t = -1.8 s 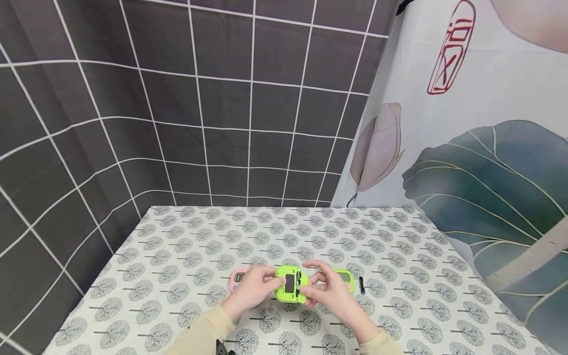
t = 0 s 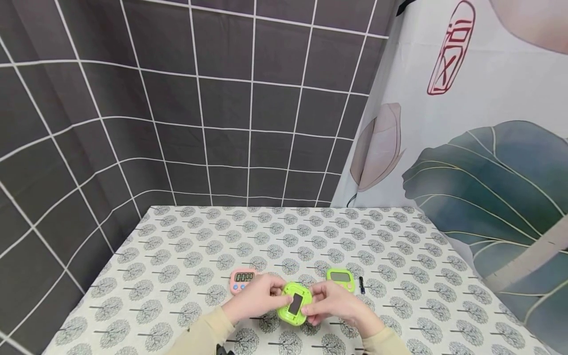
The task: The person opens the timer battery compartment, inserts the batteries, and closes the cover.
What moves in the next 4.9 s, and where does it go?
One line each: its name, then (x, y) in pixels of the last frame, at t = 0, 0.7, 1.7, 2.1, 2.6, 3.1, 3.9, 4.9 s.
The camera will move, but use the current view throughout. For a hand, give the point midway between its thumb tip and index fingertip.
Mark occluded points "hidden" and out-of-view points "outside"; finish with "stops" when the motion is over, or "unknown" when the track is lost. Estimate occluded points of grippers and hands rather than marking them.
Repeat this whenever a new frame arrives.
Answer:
green digital timer: (295, 304) (295, 294) (297, 292) (296, 292) (295, 286) (293, 280) (298, 279) (294, 284)
left hand: (295, 303) (296, 294) (300, 292) (299, 290) (296, 283) (292, 276) (293, 275) (299, 286)
right hand: (304, 311) (306, 298) (309, 295) (308, 294) (306, 287) (307, 285) (310, 290) (304, 297)

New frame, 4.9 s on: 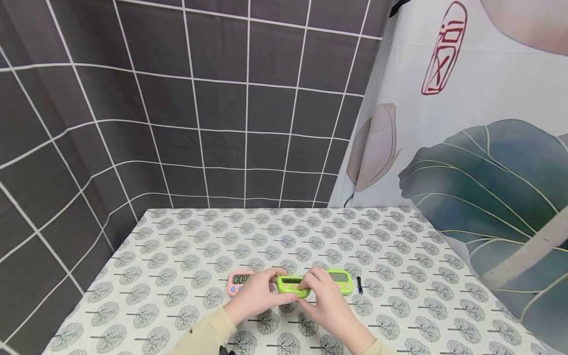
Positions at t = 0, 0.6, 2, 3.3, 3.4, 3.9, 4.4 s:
left hand: (296, 287) (294, 283) (292, 287) (292, 289) (292, 289) (295, 285) (308, 284)
right hand: (302, 298) (304, 289) (303, 287) (303, 290) (303, 289) (321, 279) (342, 284)

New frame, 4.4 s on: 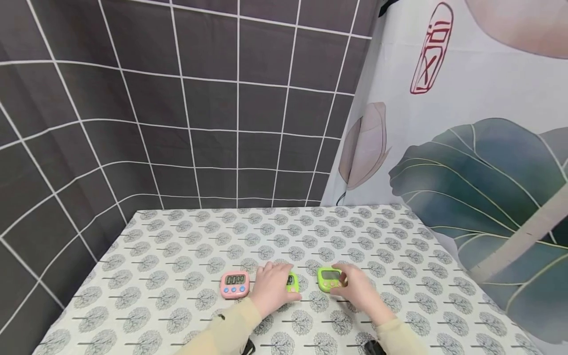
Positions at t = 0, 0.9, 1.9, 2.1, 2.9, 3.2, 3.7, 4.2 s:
green digital timer: (330, 279) (332, 279) (332, 280) (332, 280) (326, 275) (321, 275) (319, 271) (319, 270)
left hand: (301, 283) (322, 286) (331, 283) (331, 283) (324, 276) (321, 276) (318, 272) (318, 271)
right hand: (335, 282) (341, 280) (341, 285) (341, 284) (335, 269) (331, 271) (328, 268) (328, 267)

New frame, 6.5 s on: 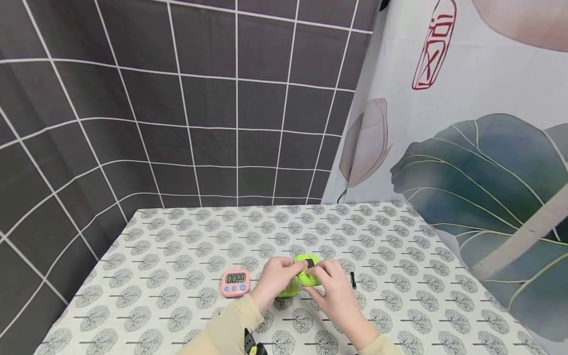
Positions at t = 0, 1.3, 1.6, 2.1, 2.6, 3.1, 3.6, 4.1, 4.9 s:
green battery cover: hidden (317, 276) (318, 278) (318, 279) (318, 281) (316, 280) (318, 278) (323, 284) (335, 311)
right hand: (309, 284) (318, 273) (318, 278) (319, 280) (319, 281) (319, 277) (321, 273) (326, 278) (334, 305)

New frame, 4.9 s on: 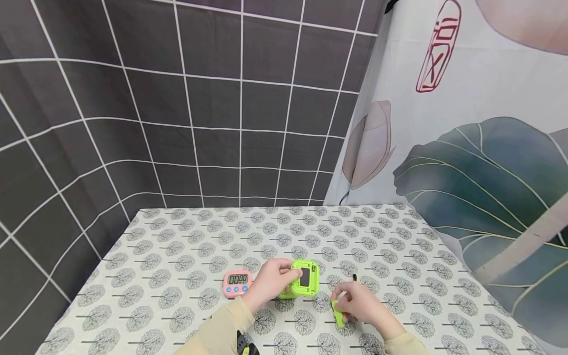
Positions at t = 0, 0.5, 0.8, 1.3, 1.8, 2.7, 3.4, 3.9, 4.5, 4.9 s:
small black battery: (355, 278) (355, 278) (355, 278) (355, 278) (356, 283) (331, 278) (316, 286) stops
right hand: (337, 307) (342, 310) (345, 295) (360, 284) (359, 287) (333, 280) (319, 288) (316, 288) (317, 282) (317, 279)

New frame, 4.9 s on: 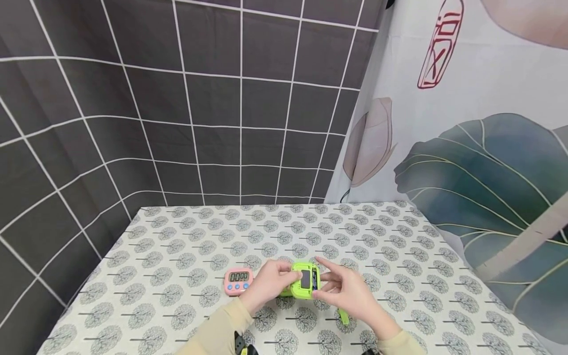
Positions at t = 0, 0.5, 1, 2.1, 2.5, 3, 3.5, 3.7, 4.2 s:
green battery cover: (343, 317) (343, 317) (343, 317) (343, 317) (342, 309) (342, 305) (335, 301) (332, 291) (323, 285)
right hand: (317, 277) (317, 279) (319, 278) (333, 293) (344, 314) (345, 314) (335, 299) (333, 288) (326, 280)

